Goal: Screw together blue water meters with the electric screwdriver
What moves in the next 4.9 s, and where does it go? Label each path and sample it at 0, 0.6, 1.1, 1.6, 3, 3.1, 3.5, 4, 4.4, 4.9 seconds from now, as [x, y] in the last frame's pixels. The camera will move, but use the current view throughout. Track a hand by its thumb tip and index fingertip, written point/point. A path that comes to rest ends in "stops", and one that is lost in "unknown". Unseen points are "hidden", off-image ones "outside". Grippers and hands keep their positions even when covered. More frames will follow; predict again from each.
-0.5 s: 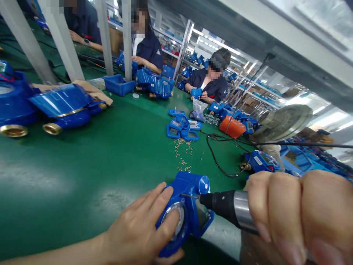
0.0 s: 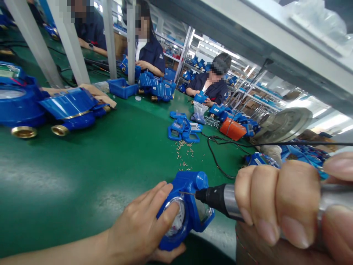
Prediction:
blue water meter: [184, 210] [184, 195] [178, 178] [181, 183] [183, 187] [183, 187] [182, 189] stops
black and silver electric screwdriver: hidden [240, 137] [192, 122] [192, 125] [203, 124] [199, 126] [199, 127] [205, 127] [202, 126] [200, 124]
left hand: [177, 232]/[177, 203] [174, 211]/[174, 181] [178, 195]/[173, 172] [179, 212]/[175, 174] [173, 210]/[176, 179] [173, 209]/[176, 179] [172, 210]/[176, 178] [174, 212]/[177, 179] [175, 211]/[176, 179] [175, 207]/[171, 172]

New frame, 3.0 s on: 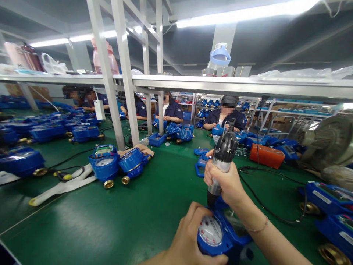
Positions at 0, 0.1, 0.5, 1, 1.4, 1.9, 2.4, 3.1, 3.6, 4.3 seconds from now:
blue water meter: [222, 229] [222, 230] [221, 232] [222, 232] [220, 235] [220, 234] [222, 233] [218, 233] [219, 235] [219, 236]
black and silver electric screwdriver: [221, 164] [219, 166] [218, 168] [222, 167] [218, 166] [217, 164] [270, 142] [255, 191] [271, 204] [271, 203]
left hand: [219, 260]/[213, 219] [218, 259]/[213, 220] [218, 260]/[213, 218] [219, 262]/[214, 220] [221, 260]/[213, 219] [219, 255]/[207, 212] [219, 255]/[204, 215] [220, 259]/[205, 216] [222, 263]/[209, 221] [223, 264]/[210, 221]
right hand: [205, 167]/[207, 157] [203, 169]/[205, 157] [202, 177]/[207, 168] [206, 173]/[211, 167] [203, 177]/[209, 170] [201, 174]/[206, 168] [242, 165]/[244, 154] [228, 202]/[230, 186] [233, 213]/[239, 209] [234, 216]/[240, 210]

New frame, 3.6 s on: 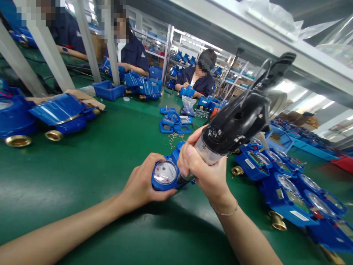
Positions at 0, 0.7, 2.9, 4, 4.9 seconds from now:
blue water meter: [173, 171] [173, 171] hidden [158, 172] [162, 165]
black and silver electric screwdriver: [218, 141] [218, 140] [209, 157] stops
right hand: [185, 148]/[191, 143] [183, 147]/[191, 143] [190, 145]/[194, 139] [172, 189]/[176, 154] [165, 195]/[178, 157]

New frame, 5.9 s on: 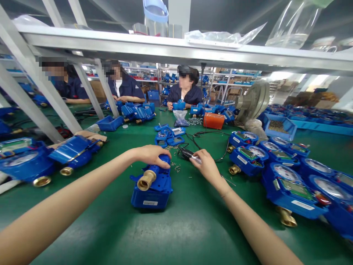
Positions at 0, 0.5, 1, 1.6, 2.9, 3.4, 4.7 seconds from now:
black and silver electric screwdriver: [202, 163] [206, 148] [186, 123] [179, 130] [178, 140] [176, 140] [180, 146]
left hand: [169, 167]/[171, 159] [154, 158]/[159, 151] [139, 193]/[151, 166] [141, 197]/[149, 171] [146, 192]/[149, 174] stops
right hand: [190, 161]/[191, 159] [199, 151]/[201, 144] [173, 122]/[182, 121] [166, 132]/[174, 129] [168, 139]/[173, 135] [166, 140]/[171, 139] [165, 148]/[171, 141]

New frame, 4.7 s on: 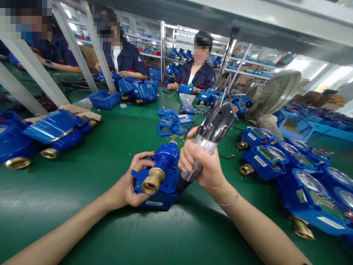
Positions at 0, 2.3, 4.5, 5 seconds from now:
blue water meter: [159, 180] [165, 173] hidden hidden
black and silver electric screwdriver: [205, 145] [216, 154] [217, 146] [213, 144]
left hand: [151, 193]/[154, 168] [151, 207]/[157, 167] unknown
right hand: [187, 146]/[193, 136] [195, 146]/[196, 136] [206, 151]/[200, 141] [201, 147]/[195, 137]

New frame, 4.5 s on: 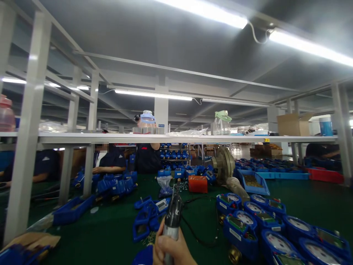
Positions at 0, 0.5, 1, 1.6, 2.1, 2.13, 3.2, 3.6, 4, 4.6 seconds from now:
black and silver electric screwdriver: [172, 230] [171, 229] [168, 237] [199, 196] [196, 197] [197, 196] [186, 208] [185, 207] [142, 202] [141, 226]
right hand: [162, 238]/[162, 229] [160, 236]/[159, 227] [159, 233]/[160, 228] [190, 200]/[192, 192] [185, 201]/[189, 193] [186, 200]/[190, 193] [171, 211]/[177, 202] [171, 210]/[176, 202] [129, 219]/[134, 209] [125, 250]/[131, 233]

